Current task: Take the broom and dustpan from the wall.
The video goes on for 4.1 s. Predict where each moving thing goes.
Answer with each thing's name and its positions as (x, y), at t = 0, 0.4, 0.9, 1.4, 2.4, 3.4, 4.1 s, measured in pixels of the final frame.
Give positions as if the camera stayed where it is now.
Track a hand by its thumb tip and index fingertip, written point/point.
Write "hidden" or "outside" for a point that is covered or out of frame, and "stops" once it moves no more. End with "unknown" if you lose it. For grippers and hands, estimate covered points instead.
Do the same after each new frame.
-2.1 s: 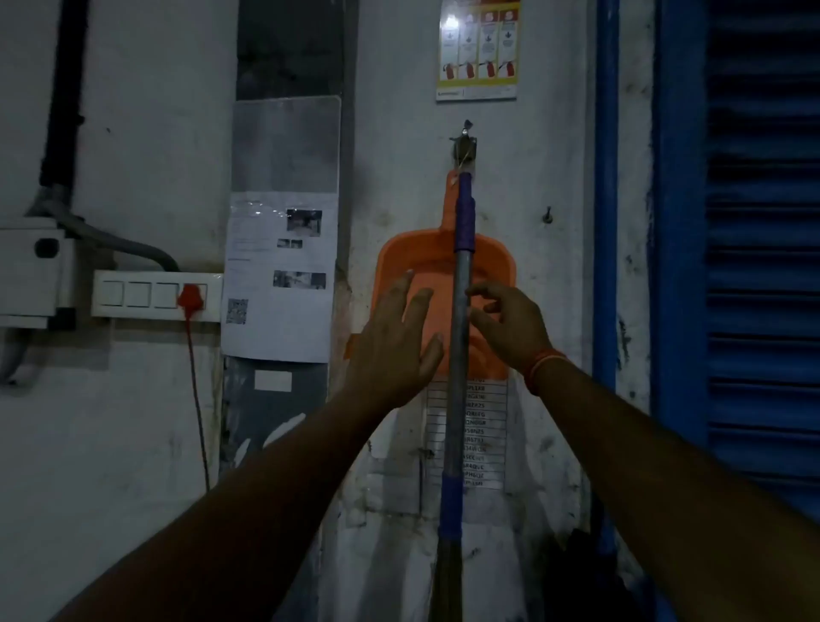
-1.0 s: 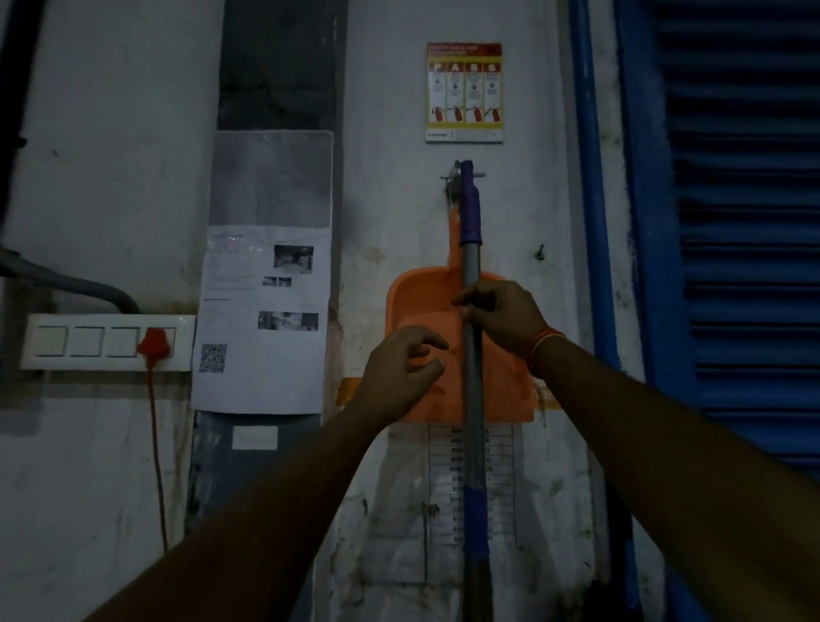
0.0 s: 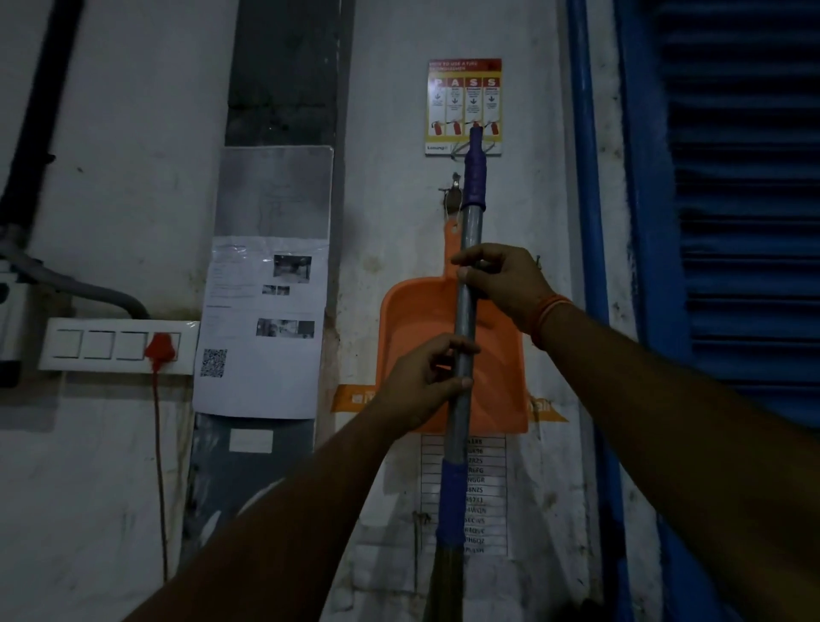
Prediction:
grass broom with purple-tipped handle: (452, 500) (464, 492) (474, 491) (466, 466) (481, 449) (475, 489) (532, 485)
left hand: (469, 377)/(478, 348) (470, 364)/(475, 335) (478, 352)/(484, 320) (453, 406)/(447, 382) (416, 507)/(420, 492) (404, 480)/(424, 454) (431, 330)/(427, 308)
right hand: (462, 273)/(455, 261) (506, 355)/(502, 346) (461, 455)/(452, 446) (459, 425)/(454, 416) (500, 435)/(504, 392) (460, 515)/(442, 501) (496, 425)/(482, 413)

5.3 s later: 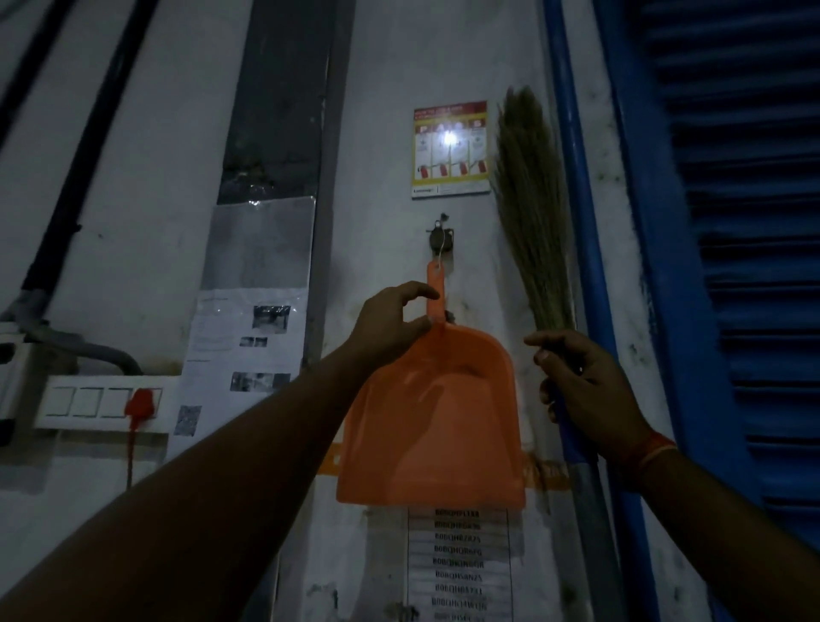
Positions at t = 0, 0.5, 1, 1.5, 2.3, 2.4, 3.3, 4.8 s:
grass broom with purple-tipped handle: (573, 433) (576, 422) (567, 421) (565, 442) (569, 455) (567, 455) (535, 463) (570, 489)
orange plastic dustpan: (433, 410) (437, 411) (435, 352) (436, 356) (447, 329) (447, 319) (436, 340) (425, 379)
left hand: (436, 317)/(435, 291) (450, 312)/(458, 293) (447, 262)/(457, 242) (425, 257)/(432, 234) (448, 238)/(456, 215) (447, 227)/(454, 206) (380, 259)/(372, 236) (325, 405)/(315, 380)
right hand: (545, 352)/(530, 343) (545, 343)/(532, 337) (540, 347)/(527, 340) (537, 366)/(527, 356) (535, 376)/(528, 362) (535, 377)/(528, 363) (520, 381)/(513, 354) (504, 419)/(500, 395)

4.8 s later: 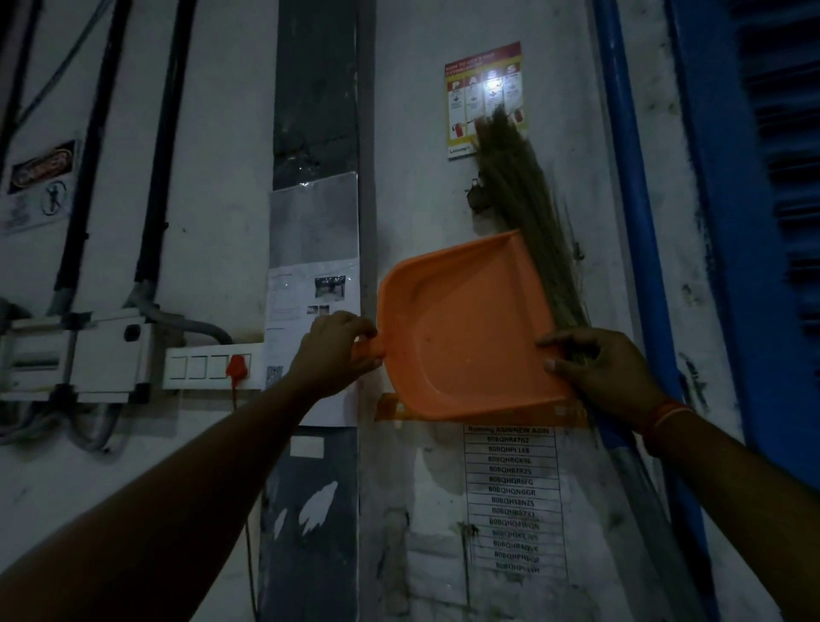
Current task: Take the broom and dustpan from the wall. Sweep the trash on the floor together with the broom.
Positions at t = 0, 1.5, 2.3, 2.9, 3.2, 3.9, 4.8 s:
grass broom with purple-tipped handle: (609, 421) (311, 598) hidden hidden hidden hidden hidden
orange plastic dustpan: (469, 331) (23, 482) hidden hidden hidden hidden hidden
left hand: (383, 358)/(372, 337) outside/(78, 583) unknown
right hand: (544, 362)/(539, 341) (261, 503)/(249, 487) unknown

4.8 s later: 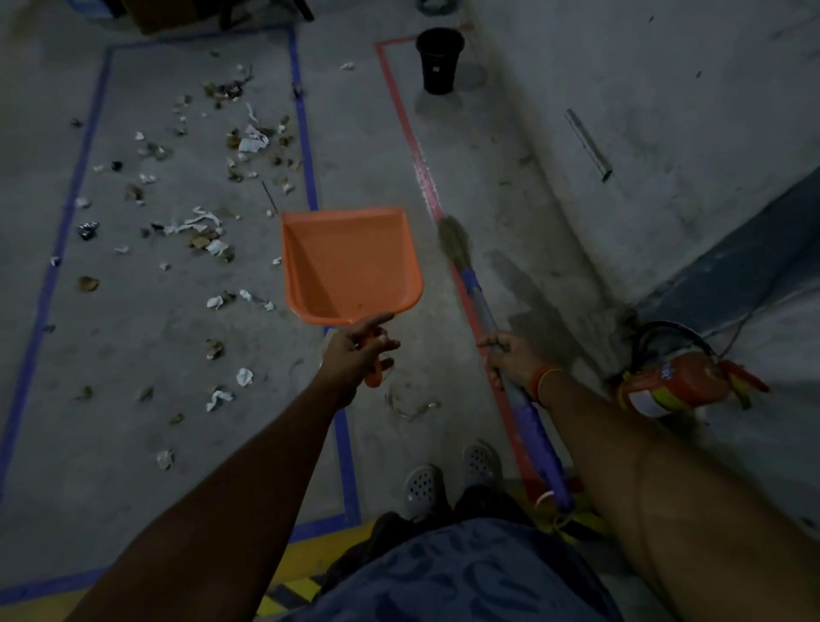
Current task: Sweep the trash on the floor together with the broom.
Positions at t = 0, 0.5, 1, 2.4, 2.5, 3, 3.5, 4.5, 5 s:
grass broom with purple-tipped handle: (470, 282) (489, 323) (473, 381) (305, 505) (296, 504) (210, 484) (241, 479) (221, 427) (193, 366)
orange plastic dustpan: (351, 267) (365, 319) (358, 335) (124, 388) (112, 391) (45, 384) (26, 389) outside outside
left hand: (386, 338)/(390, 317) (379, 381)/(390, 369) (351, 407)/(370, 388) (118, 471)/(136, 463) (108, 473)/(126, 465) (48, 466)/(60, 461) (28, 469)/(43, 462) outside (18, 398)/(33, 390)
right hand: (497, 366)/(482, 351) (505, 408)/(494, 390) (486, 465)/(475, 452) (277, 591)/(276, 581) (267, 591)/(267, 582) (197, 572)/(195, 567) (214, 591)/(209, 563) (209, 514)/(212, 494) (209, 459)/(200, 440)

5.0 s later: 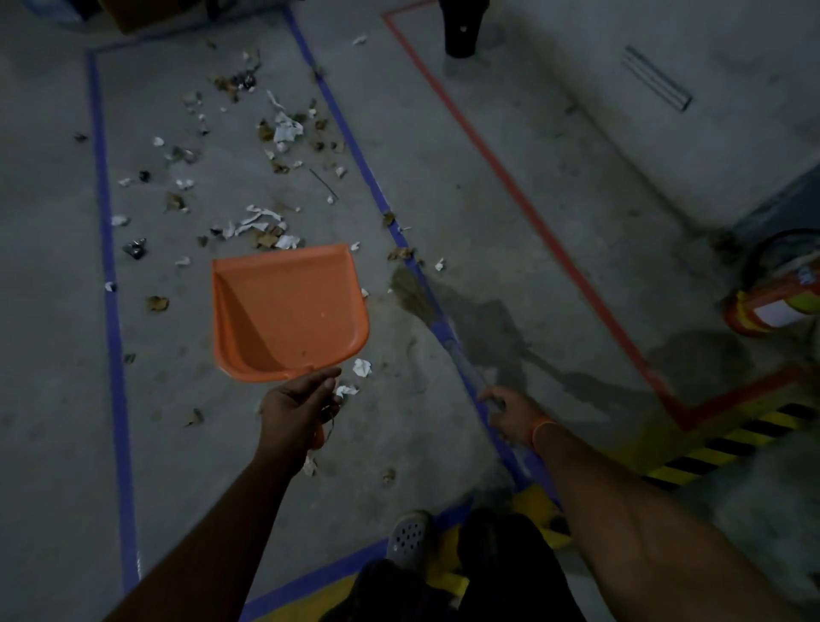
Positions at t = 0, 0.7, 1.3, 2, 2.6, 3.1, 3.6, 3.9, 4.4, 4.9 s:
grass broom with purple-tipped handle: (443, 332) (413, 255) (387, 291) (482, 409) (502, 365) (473, 412) (409, 359) (395, 298) (460, 262) (448, 217)
orange plastic dustpan: (288, 314) (312, 230) (252, 380) (460, 602) (520, 591) (528, 619) (429, 600) (417, 511) (463, 362) (451, 281)
left hand: (332, 384)/(339, 373) (369, 283)/(371, 274) (343, 408)/(340, 396) (540, 545)/(523, 535) (589, 532)/(571, 522) (595, 548)/(575, 540) (513, 544)/(497, 533) (495, 474)/(483, 462) (524, 335)/(509, 331) (509, 271)/(498, 267)
right hand: (501, 420)/(481, 404) (481, 298)/(463, 293) (486, 308)/(465, 310) (555, 341)/(546, 356) (556, 325)/(549, 337) (542, 362)/(531, 378) (461, 346)/(450, 354) (471, 286)/(457, 295) (507, 221)/(498, 234) (514, 178)/(504, 190)

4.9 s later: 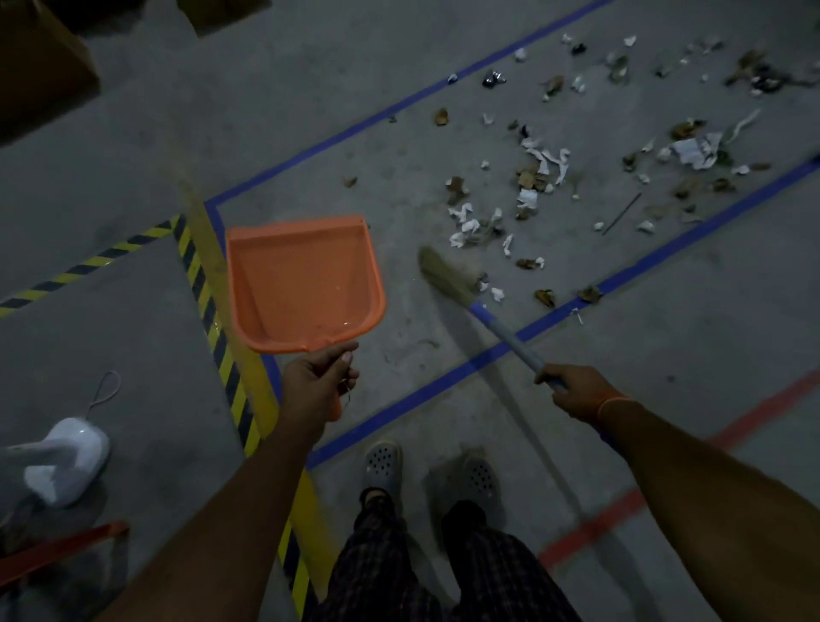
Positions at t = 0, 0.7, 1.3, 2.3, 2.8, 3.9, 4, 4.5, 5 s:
grass broom with purple-tipped handle: (480, 313) (545, 300) (343, 264) (274, 162) (360, 72) outside outside outside outside
orange plastic dustpan: (305, 285) (313, 272) (192, 251) (112, 146) (172, 28) outside outside outside outside
crumpled shiny dark wrapper: (493, 78) (493, 78) (493, 78) (493, 78) (493, 78) (493, 78) (493, 78) outside outside
left hand: (347, 357)/(355, 347) (356, 345)/(363, 335) (238, 315)/(246, 306) (150, 201)/(155, 191) (192, 86)/(201, 81) outside outside outside outside
right hand: (562, 394)/(543, 383) (602, 382)/(584, 369) (396, 327)/(383, 319) (291, 210)/(289, 207) (341, 132)/(347, 126) (336, 26)/(341, 25) (338, 21)/(341, 21) outside outside

